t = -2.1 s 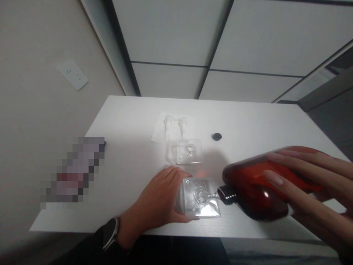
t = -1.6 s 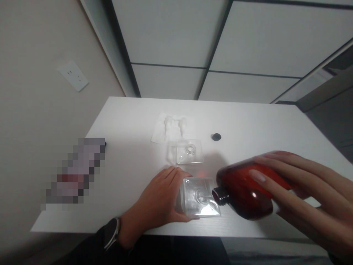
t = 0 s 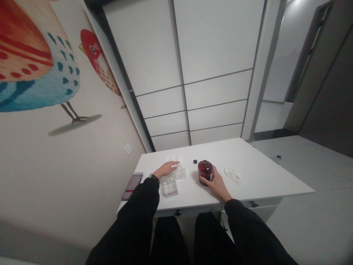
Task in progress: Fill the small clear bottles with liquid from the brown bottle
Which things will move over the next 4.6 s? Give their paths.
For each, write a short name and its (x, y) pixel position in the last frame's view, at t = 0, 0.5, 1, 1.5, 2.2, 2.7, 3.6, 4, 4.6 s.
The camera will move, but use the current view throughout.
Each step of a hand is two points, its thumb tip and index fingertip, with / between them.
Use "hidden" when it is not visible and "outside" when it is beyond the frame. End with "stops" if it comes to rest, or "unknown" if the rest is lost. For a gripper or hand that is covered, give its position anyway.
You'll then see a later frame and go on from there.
small clear square bottle: (170, 187) (170, 187) (174, 180) (174, 182) (175, 183) (174, 182) (176, 178) stops
small clear square bottle: (180, 172) (184, 182) (186, 181) (187, 183) (187, 183) (186, 182) (186, 172) stops
left hand: (180, 166)/(180, 162) (179, 181)/(180, 174) (181, 190)/(177, 166) (182, 189)/(176, 165) (182, 181)/(181, 173) (181, 180)/(180, 173) (181, 192)/(176, 165) (183, 191)/(180, 168) (184, 190)/(182, 170)

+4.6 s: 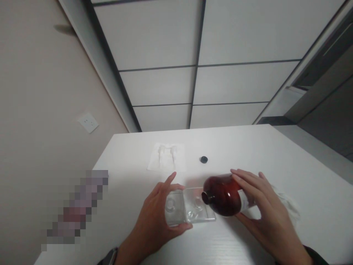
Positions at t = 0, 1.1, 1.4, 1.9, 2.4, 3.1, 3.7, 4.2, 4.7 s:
large brown bottle: (229, 195) (234, 192) (234, 192) (236, 192) stops
left hand: (182, 223)/(182, 187) (184, 225)/(182, 187) (183, 226)/(182, 188) (183, 224)/(181, 179) (181, 222)/(181, 182) (181, 221)/(180, 178) stops
right hand: (233, 197)/(231, 176) (244, 194)/(234, 179) (244, 195)/(236, 181) (246, 194)/(231, 183) (249, 194)/(232, 185) (243, 192)/(234, 179) (245, 193)/(236, 183) (246, 193)/(236, 185) (245, 193)/(231, 182)

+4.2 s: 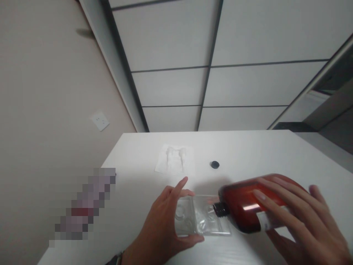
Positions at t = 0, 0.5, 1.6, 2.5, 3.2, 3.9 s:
large brown bottle: (257, 204) (259, 204) (260, 204) (262, 203) (263, 202) (265, 202)
right hand: (268, 207)/(261, 197) (268, 207)/(253, 193) (268, 206)/(264, 197) (271, 205)/(265, 197) (271, 205)/(264, 197) (273, 206)/(262, 195)

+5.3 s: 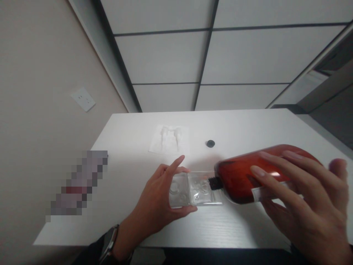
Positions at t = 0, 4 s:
large brown bottle: (261, 174) (260, 166)
right hand: (262, 181)/(261, 169) (266, 181)/(231, 185)

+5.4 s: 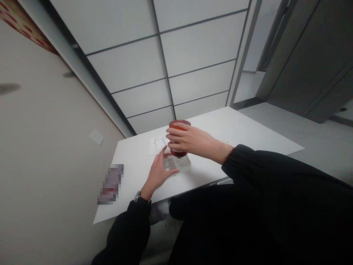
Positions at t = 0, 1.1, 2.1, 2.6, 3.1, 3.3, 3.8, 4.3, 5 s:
large brown bottle: (180, 138) (178, 139) (194, 148) (193, 147) stops
black bottle cap: (184, 139) (184, 139) (184, 139) (184, 139) (183, 138) (187, 132) (188, 126) (187, 133) (187, 133)
left hand: (180, 168)/(166, 146) (178, 165)/(165, 146) (172, 162)/(164, 144) (155, 154)/(151, 140) (149, 142)/(146, 140) (149, 144)/(146, 142) stops
right hand: (175, 144)/(173, 145) (173, 145)/(171, 147) (190, 156)/(192, 142) (202, 137)/(201, 136) (185, 142)/(181, 138) (187, 135)/(186, 134) (191, 131)/(191, 128) (189, 139)/(187, 135) (184, 142)/(189, 133)

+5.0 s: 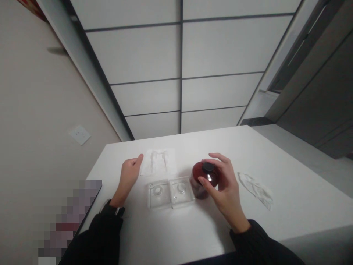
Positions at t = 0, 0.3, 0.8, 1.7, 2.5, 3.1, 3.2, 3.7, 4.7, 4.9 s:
white pump dispenser head: (153, 157) (153, 157) (153, 157) (152, 157) (144, 153) (146, 170) (151, 173) (155, 188) stops
right hand: (198, 176)/(208, 163) (199, 174)/(207, 161) (200, 171)/(200, 160) (206, 168)/(203, 167) stops

